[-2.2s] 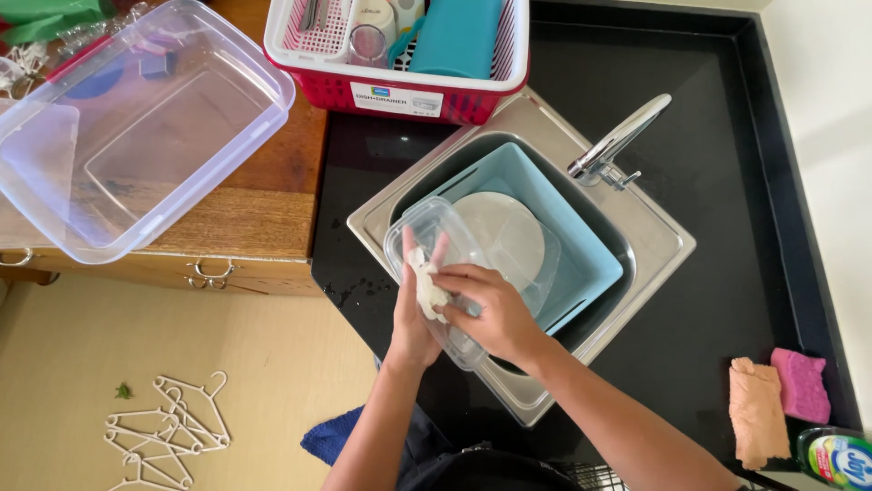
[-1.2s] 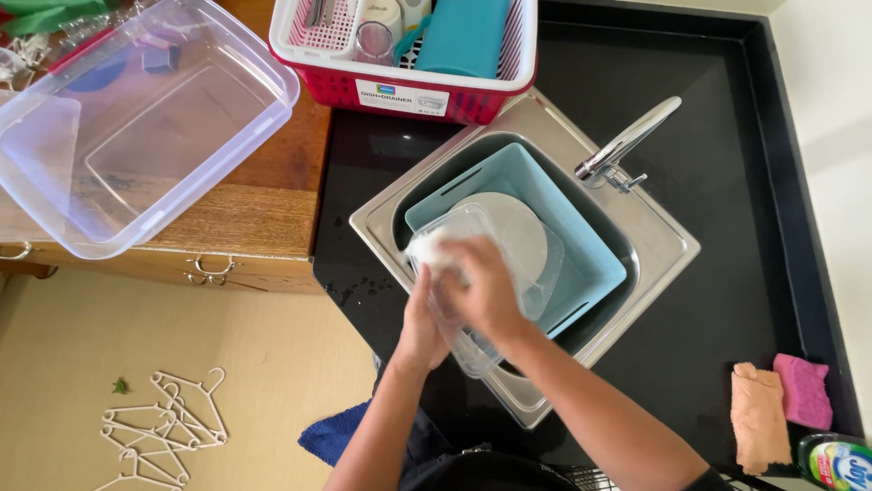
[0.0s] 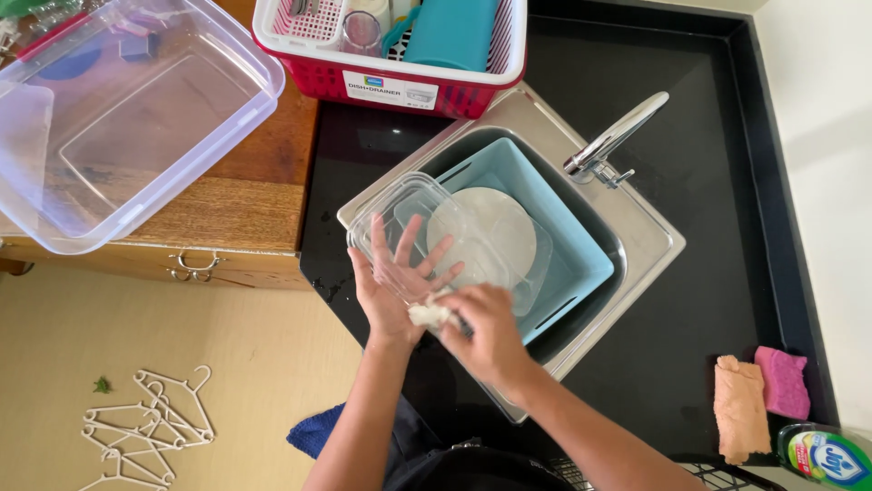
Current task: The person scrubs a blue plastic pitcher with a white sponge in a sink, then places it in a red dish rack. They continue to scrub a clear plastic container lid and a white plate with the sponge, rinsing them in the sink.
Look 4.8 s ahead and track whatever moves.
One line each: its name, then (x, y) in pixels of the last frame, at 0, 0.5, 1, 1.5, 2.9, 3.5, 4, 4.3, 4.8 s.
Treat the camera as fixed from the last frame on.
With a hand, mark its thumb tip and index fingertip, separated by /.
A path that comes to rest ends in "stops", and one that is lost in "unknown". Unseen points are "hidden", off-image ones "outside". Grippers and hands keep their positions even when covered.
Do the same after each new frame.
clear plastic container lid: (433, 248) (426, 245) (426, 234) (436, 249) (435, 233) (438, 242) (438, 238) (466, 251) (475, 265)
small white wiping sponge: (432, 314) (418, 285) (443, 266) (506, 241) (479, 270) (448, 306) (469, 293) (444, 273) (452, 275)
left hand: (347, 251)/(379, 215) (343, 252)/(372, 214) (353, 247)/(380, 206) (350, 247)/(385, 208) (406, 252)/(421, 223) (391, 249)/(406, 221) (404, 251)/(414, 225) (430, 266)/(443, 241) (428, 263)/(454, 254)
right hand: (447, 317)/(446, 296) (442, 308)/(445, 286) (444, 299)/(452, 282) (529, 239)/(505, 235) (485, 275)/(496, 245) (462, 326)/(448, 311) (474, 306)/(465, 280) (457, 285)/(442, 267) (465, 284)/(443, 271)

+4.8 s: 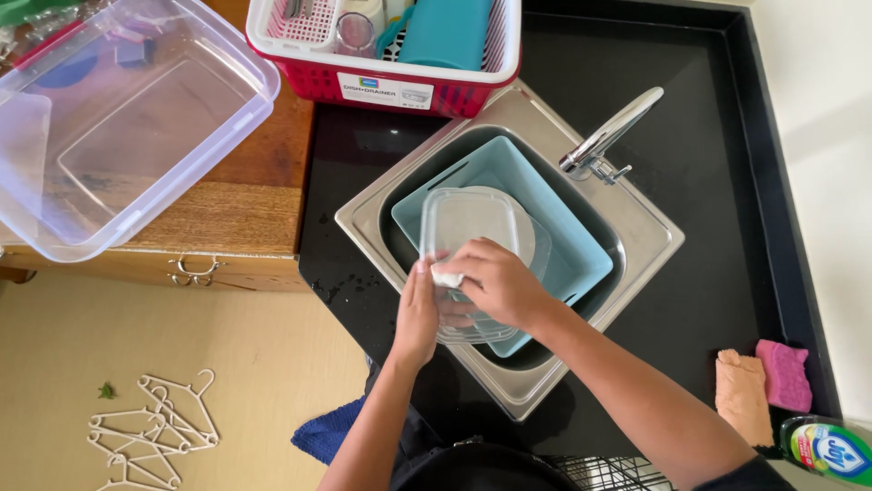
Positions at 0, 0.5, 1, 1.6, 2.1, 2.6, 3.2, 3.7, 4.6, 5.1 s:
clear plastic container lid: (470, 263) (455, 256) (461, 256) (440, 249) (435, 243) (461, 32) (399, 24) outside (445, 34) (445, 34)
small white wiping sponge: (447, 274) (466, 274) (468, 282) (504, 274) (525, 289) (595, 77) (497, 78) (500, 80) (542, 301) (524, 255)
clear divided plastic container: (522, 250) (522, 250) (522, 250) (522, 250) (522, 250) (522, 250) (522, 250) (522, 250) (501, 174) (491, 248)
left hand: (423, 262)/(450, 254) (409, 260)/(430, 243) (414, 257)/(435, 238) (385, 260)/(406, 238) (410, 254)/(409, 228) (382, 157)/(366, 119) (387, 98)/(395, 56) (385, 78)/(391, 62) (487, 209)/(488, 210) (459, 241)/(475, 225)
right hand: (461, 282)/(438, 271) (476, 288)/(451, 269) (486, 289)/(467, 272) (507, 289)/(506, 268) (499, 287)/(495, 271) (570, 81)/(573, 65) (492, 86)/(488, 82) (477, 79)/(503, 68) (566, 295)/(549, 291) (514, 264)/(531, 241)

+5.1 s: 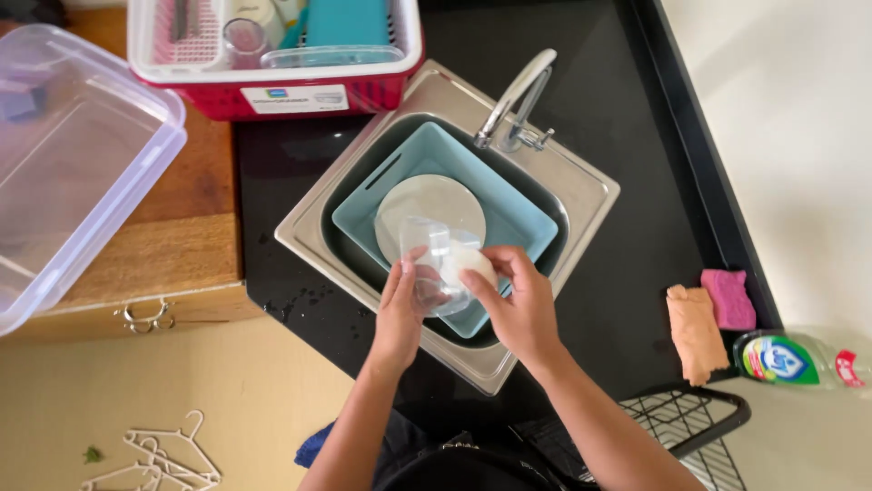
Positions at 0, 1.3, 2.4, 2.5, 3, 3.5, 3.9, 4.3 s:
small white wiping sponge: (470, 266) (469, 248) (433, 280) (455, 277) (469, 273) (467, 279) (496, 274) (505, 271)
clear divided plastic container: (440, 266) (455, 287) (449, 316) (438, 313) (444, 295) (450, 308) (453, 305) (445, 299)
left hand: (411, 266)/(424, 247) (414, 289)/(426, 293) (402, 268)/(400, 304) (381, 272)/(383, 311) (440, 265)/(421, 289) (412, 251)/(418, 294) (361, 246)/(381, 289) (345, 259)/(358, 306)
right hand: (462, 277)/(474, 252) (465, 256)/(470, 246) (435, 291)/(419, 264) (449, 289)/(446, 265) (459, 290)/(473, 276) (453, 291)/(464, 286) (485, 284)/(485, 286) (493, 287)/(491, 283)

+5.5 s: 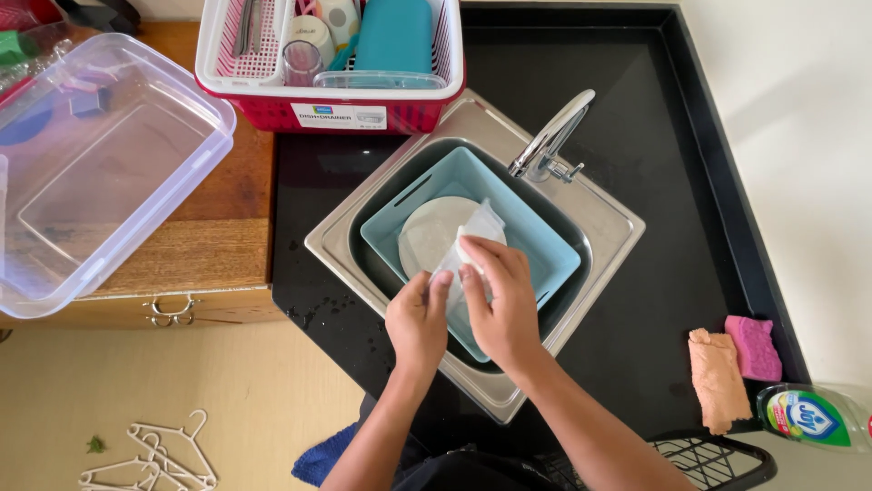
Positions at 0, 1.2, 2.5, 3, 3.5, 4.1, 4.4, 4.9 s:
small white wiping sponge: (469, 251) (432, 267) (461, 235) (519, 242) (493, 258) (453, 252) (442, 270) (482, 245)
clear divided plastic container: (465, 256) (450, 259) (440, 264) (413, 244) (425, 293) (439, 306) (436, 310) (454, 319)
left hand: (451, 278)/(438, 301) (397, 261)/(417, 277) (384, 266)/(397, 283) (329, 258)/(350, 277) (355, 299)/(400, 306) (440, 294)/(439, 291) (435, 295)/(432, 298) (445, 326)/(455, 314)
right hand: (466, 271)/(465, 245) (454, 278)/(446, 259) (473, 256)/(473, 239) (525, 256)/(524, 243) (482, 276)/(495, 249) (463, 277)/(457, 240) (451, 298)/(439, 255) (477, 248)/(477, 236)

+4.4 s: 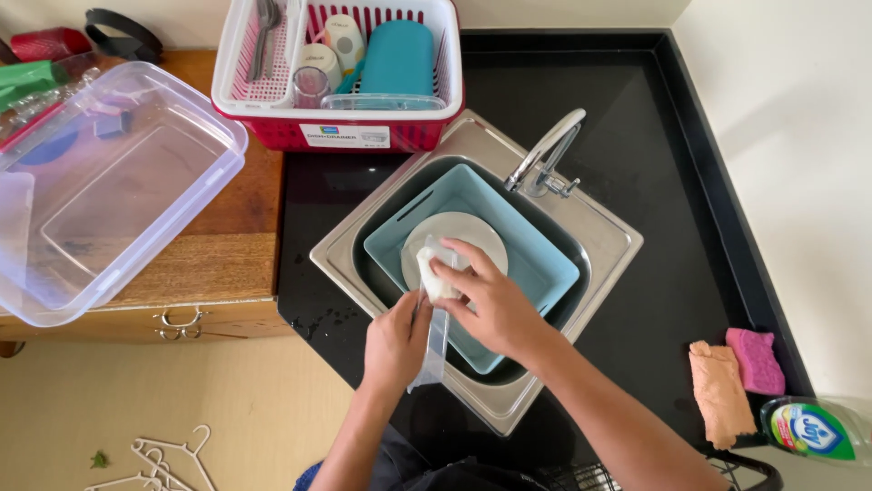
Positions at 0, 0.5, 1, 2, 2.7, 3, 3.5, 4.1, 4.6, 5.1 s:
small white wiping sponge: (435, 274) (476, 253) (467, 269) (459, 271) (449, 269) (468, 268) (473, 279) (421, 341) (413, 269) (410, 276)
clear divided plastic container: (429, 314) (447, 323) (437, 309) (439, 318) (412, 317) (413, 326) (426, 326) (443, 284) (433, 284) (436, 272)
left hand: (429, 299)/(426, 303) (437, 328)/(447, 317) (421, 308)/(426, 308) (398, 306)/(420, 310) (360, 300)/(384, 300) (357, 304)/(378, 308) (371, 308)/(388, 308) (369, 286)/(415, 277) (392, 302)/(404, 276) (397, 295)/(405, 269)
right hand: (444, 301)/(432, 259) (471, 255)/(472, 245) (450, 292)/(467, 269) (463, 292)/(455, 253) (451, 285)/(446, 248) (461, 291)/(460, 254) (508, 255)/(492, 245) (421, 353)/(397, 325) (422, 285)/(413, 257) (417, 309)/(408, 288)

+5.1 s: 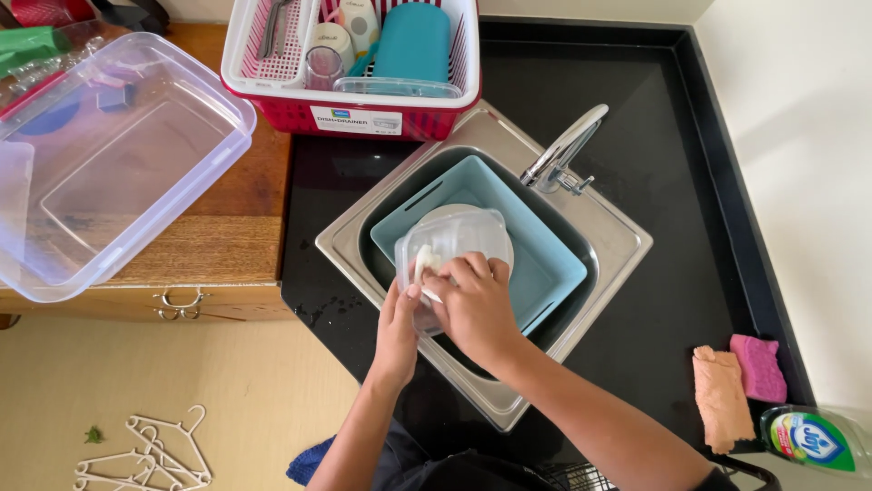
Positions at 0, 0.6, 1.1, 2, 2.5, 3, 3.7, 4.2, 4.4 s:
small white wiping sponge: (426, 269) (411, 281) (418, 286) (440, 268) (436, 302) (419, 322) (426, 309) (424, 289) (414, 311)
clear divided plastic container: (451, 266) (464, 278) (469, 294) (504, 296) (494, 303) (485, 288) (472, 298) (468, 295) (445, 270)
left hand: (411, 286)/(419, 261) (388, 282)/(428, 267) (397, 284)/(437, 277) (434, 283)/(465, 304) (417, 288)/(455, 290) (404, 283)/(450, 279) (404, 295)/(440, 286) (414, 310)/(420, 282) (392, 291)/(419, 283)
right hand: (433, 302)/(424, 281) (434, 323)/(419, 289) (432, 311)/(437, 304) (443, 301)/(439, 278) (436, 323)/(437, 301) (431, 331)/(422, 304) (437, 338)/(430, 324) (432, 301)/(431, 277) (426, 329)/(418, 301)

